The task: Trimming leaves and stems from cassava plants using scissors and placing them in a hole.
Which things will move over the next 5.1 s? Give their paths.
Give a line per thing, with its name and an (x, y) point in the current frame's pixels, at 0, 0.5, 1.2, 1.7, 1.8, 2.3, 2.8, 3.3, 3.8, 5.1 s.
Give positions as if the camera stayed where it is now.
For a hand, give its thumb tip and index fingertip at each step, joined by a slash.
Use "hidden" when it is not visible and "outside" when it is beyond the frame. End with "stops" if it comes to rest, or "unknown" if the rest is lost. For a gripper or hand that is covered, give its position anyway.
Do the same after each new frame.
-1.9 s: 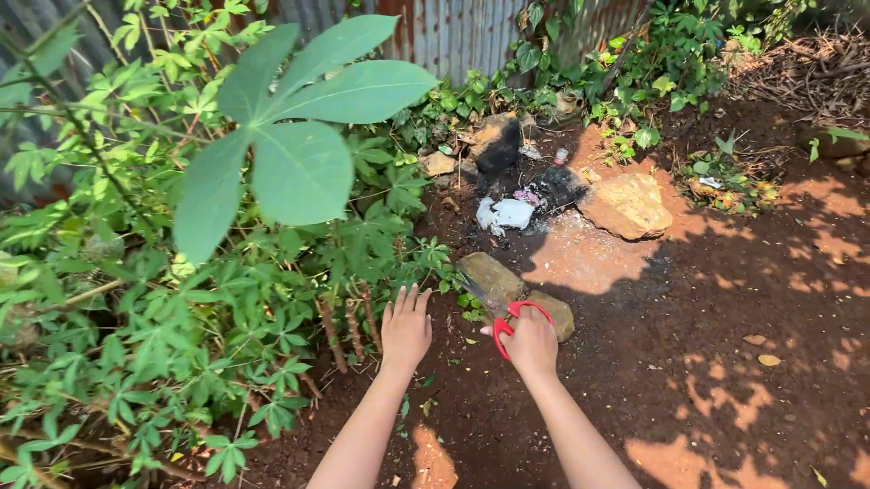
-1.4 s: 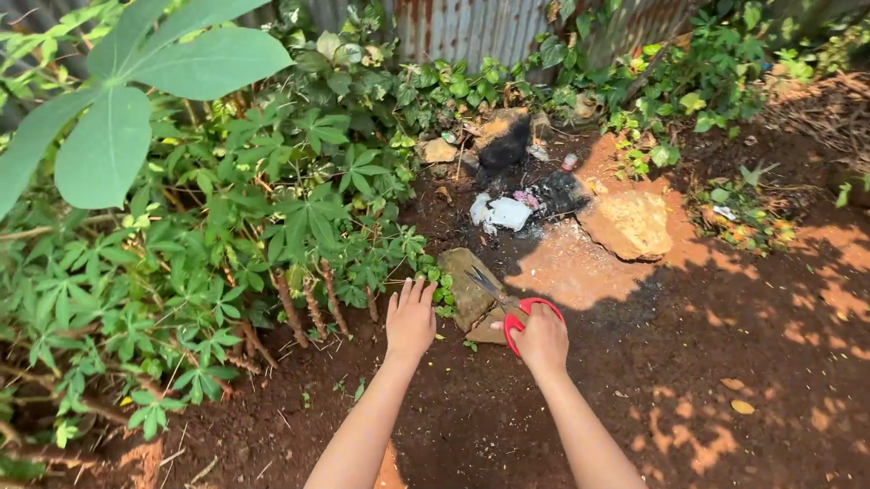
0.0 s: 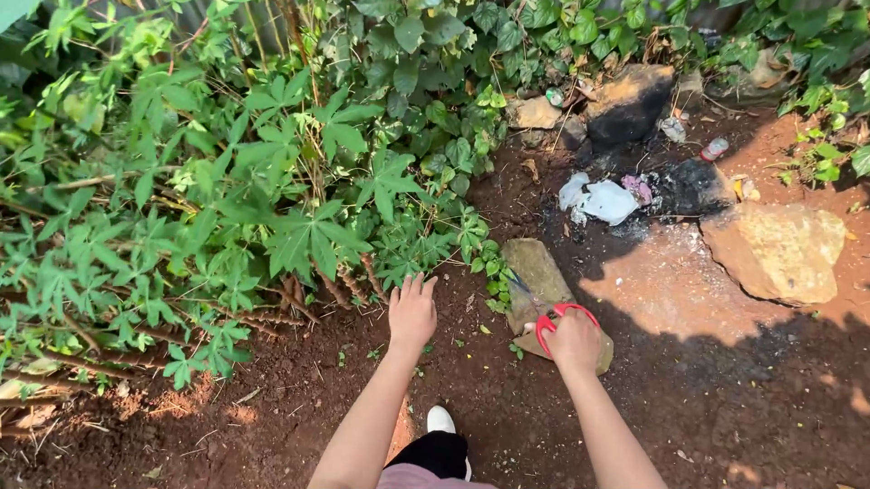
red-handled scissors: (544, 311) (535, 268) (507, 217) (507, 204) (505, 202) (503, 206) (508, 173) (481, 114) (455, 29) (402, 14)
left hand: (427, 303)/(431, 275) (429, 264)/(434, 240) (431, 250)/(426, 224) (452, 256)/(441, 234) (454, 258)/(442, 236) (442, 259)/(432, 237) (443, 231)/(438, 207) (447, 169)/(445, 138) (401, 55)/(385, 29) (352, 55)/(347, 49)
right hand: (539, 328)/(566, 313) (532, 286)/(554, 277) (503, 235)/(522, 221) (509, 225)/(522, 201) (510, 221)/(519, 197) (512, 222)/(519, 200) (508, 194)/(530, 167) (497, 133)/(505, 102) (472, 47)/(478, 16) (417, 5)/outside

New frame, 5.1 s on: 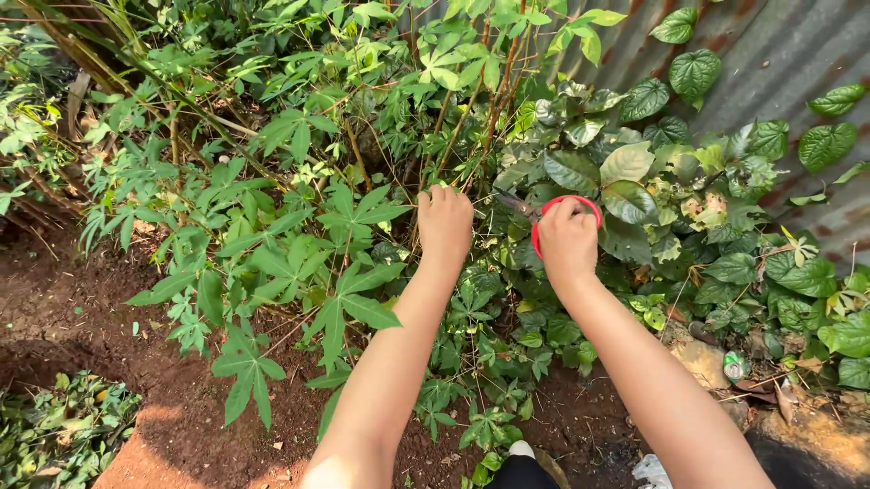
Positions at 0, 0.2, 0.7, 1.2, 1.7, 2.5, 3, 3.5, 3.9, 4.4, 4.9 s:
red-handled scissors: (537, 215) (535, 223) (546, 240) (582, 319) (596, 384) (589, 439) (527, 426) (427, 390) (438, 383) (508, 328) (555, 272)
bunch of thin cassava stems: hidden hidden (482, 217) (489, 268) (503, 320) (532, 393) (455, 396) (352, 381) (375, 362) (423, 305) (485, 231)
left hand: (450, 214)/(450, 205) (445, 221)/(445, 209) (454, 233)/(457, 229) (474, 274)/(474, 271) (482, 317)/(483, 315) (519, 394)/(506, 393) (441, 397)/(439, 389) (338, 384)/(333, 378) (346, 367)/(351, 362) (388, 321)/(394, 316) (452, 256)/(459, 250)
right hand: (562, 219)/(571, 215) (565, 229)/(574, 225) (575, 257)/(579, 260) (556, 343)/(621, 337) (585, 415)/(649, 417) (585, 476)/(639, 486) (530, 472)/(570, 463) (445, 430)/(468, 405) (452, 423)/(476, 402) (510, 355)/(546, 355) (549, 297)/(594, 285)

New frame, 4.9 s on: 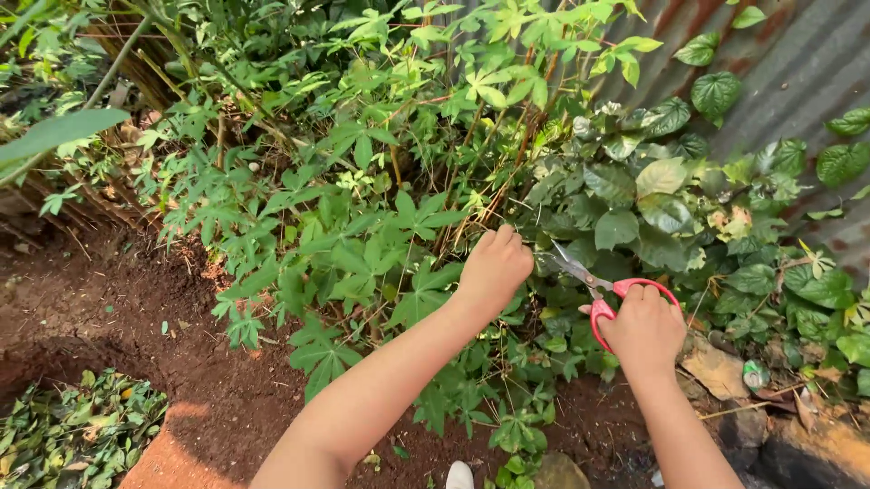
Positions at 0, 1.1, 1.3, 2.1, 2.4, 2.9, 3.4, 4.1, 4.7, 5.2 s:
red-handled scissors: (595, 284) (599, 210) (598, 212) (611, 235) (605, 230) (564, 225) (549, 219) (535, 226) (545, 223) (546, 221)
bunch of thin cassava stems: (534, 244) (515, 198) (516, 200) (541, 219) (531, 217) (495, 227) (486, 226) (495, 233) (504, 240) (518, 210)
left hand: (503, 267)/(509, 262) (487, 215)/(492, 205) (491, 215)/(497, 208) (539, 229)/(535, 228) (524, 227)/(523, 231) (491, 233)/(484, 237) (481, 233)/(470, 234) (486, 241)/(483, 239) (502, 237)/(504, 240) (516, 218)/(514, 217)
right hand: (590, 308)/(633, 297) (602, 232)/(630, 214) (604, 234)/(634, 216) (617, 254)/(647, 238) (621, 256)/(641, 231) (587, 241)/(598, 220) (574, 232)/(580, 212) (560, 221)/(567, 222) (570, 227)/(579, 224) (570, 224)/(579, 222)

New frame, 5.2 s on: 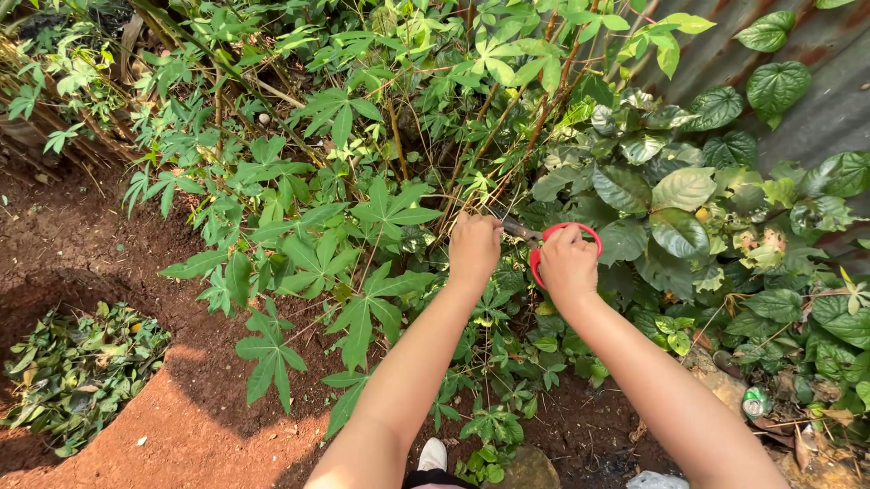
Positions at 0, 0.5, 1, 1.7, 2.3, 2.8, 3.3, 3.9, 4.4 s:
red-handled scissors: (534, 236) (532, 240) (539, 242) (541, 247) (552, 257) (557, 260) (544, 243) (542, 240) (550, 249)
bunch of thin cassava stems: (503, 220) (495, 217) (487, 214) (479, 220) (478, 219) (491, 234) (501, 229) (507, 224) (507, 219)
left hand: (499, 230)/(497, 227) (482, 231)/(481, 233) (459, 223)/(461, 229) (454, 224)/(455, 229) (454, 227)/(453, 227) (485, 238)/(479, 236) (495, 233)/(493, 229) (486, 229)/(486, 229) (484, 225)/(486, 226)
right hand: (560, 244)/(571, 243) (561, 244)/(568, 244) (573, 253)/(578, 252) (569, 255)/(576, 256) (576, 269)/(585, 264) (581, 271)/(590, 266) (569, 245)/(576, 244) (570, 246)/(575, 247) (578, 260)/(581, 263)

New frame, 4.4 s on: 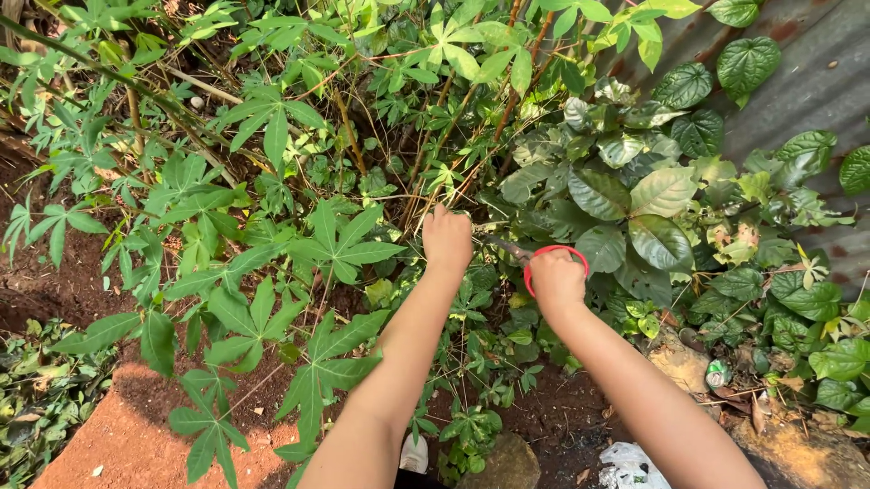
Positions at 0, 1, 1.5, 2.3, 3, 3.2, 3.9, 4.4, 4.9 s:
red-handled scissors: (526, 255) (624, 253) (622, 249) (589, 257) (579, 292) (575, 294) (560, 303) (547, 287) (529, 268)
bunch of thin cassava stems: (478, 228) (568, 246) (561, 245) (484, 210) (505, 230) (499, 232) (496, 249) (488, 237) (495, 231)
left hand: (454, 236)/(456, 238) (536, 250)/(554, 234) (539, 248)/(544, 238) (468, 212)/(464, 211) (488, 227)/(490, 227) (487, 228)/(488, 229) (491, 251)/(487, 245) (477, 243)/(470, 240) (471, 243)/(472, 238)
right hand: (557, 267)/(560, 269) (601, 263)/(628, 285) (601, 261)/(631, 284) (589, 277)/(617, 268) (585, 317)/(617, 303) (582, 322)/(612, 308) (572, 329)/(596, 318) (569, 312)/(589, 302) (557, 277)/(569, 280)

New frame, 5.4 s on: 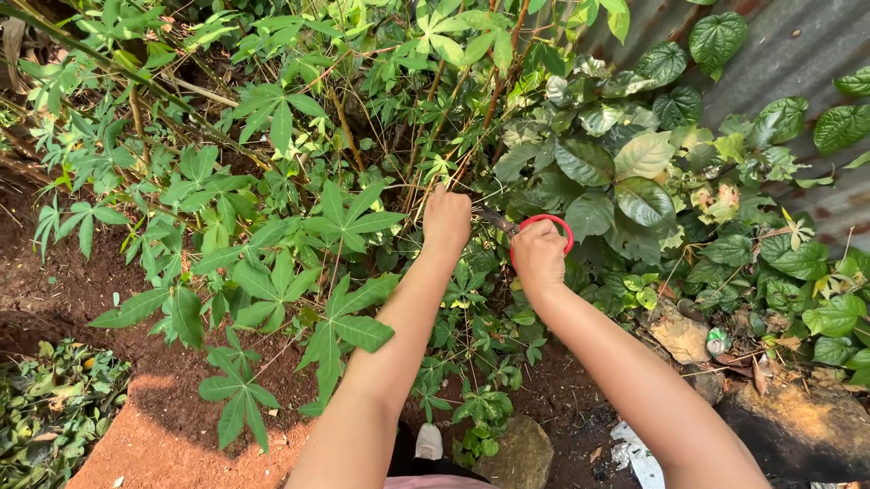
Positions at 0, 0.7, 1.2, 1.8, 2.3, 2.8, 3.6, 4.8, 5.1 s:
red-handled scissors: (511, 228) (539, 241) (533, 249) (549, 285) (556, 298) (529, 290) (258, 388) outside outside
bunch of thin cassava stems: (478, 204) (475, 206) (463, 217) (466, 242) (477, 262) (431, 248) (135, 363) outside outside
left hand: (455, 216)/(457, 215) (449, 215)/(450, 217) (449, 226)/(445, 220) (457, 253)/(447, 259) (452, 283)/(449, 282) (399, 272)/(399, 268) (118, 407)/(113, 410) outside outside
right hand: (544, 234)/(554, 235) (564, 250)/(568, 257) (545, 272)/(564, 266) (528, 301)/(573, 312) (535, 327)/(574, 316) (499, 321)/(547, 287) (238, 433)/(293, 381) outside outside

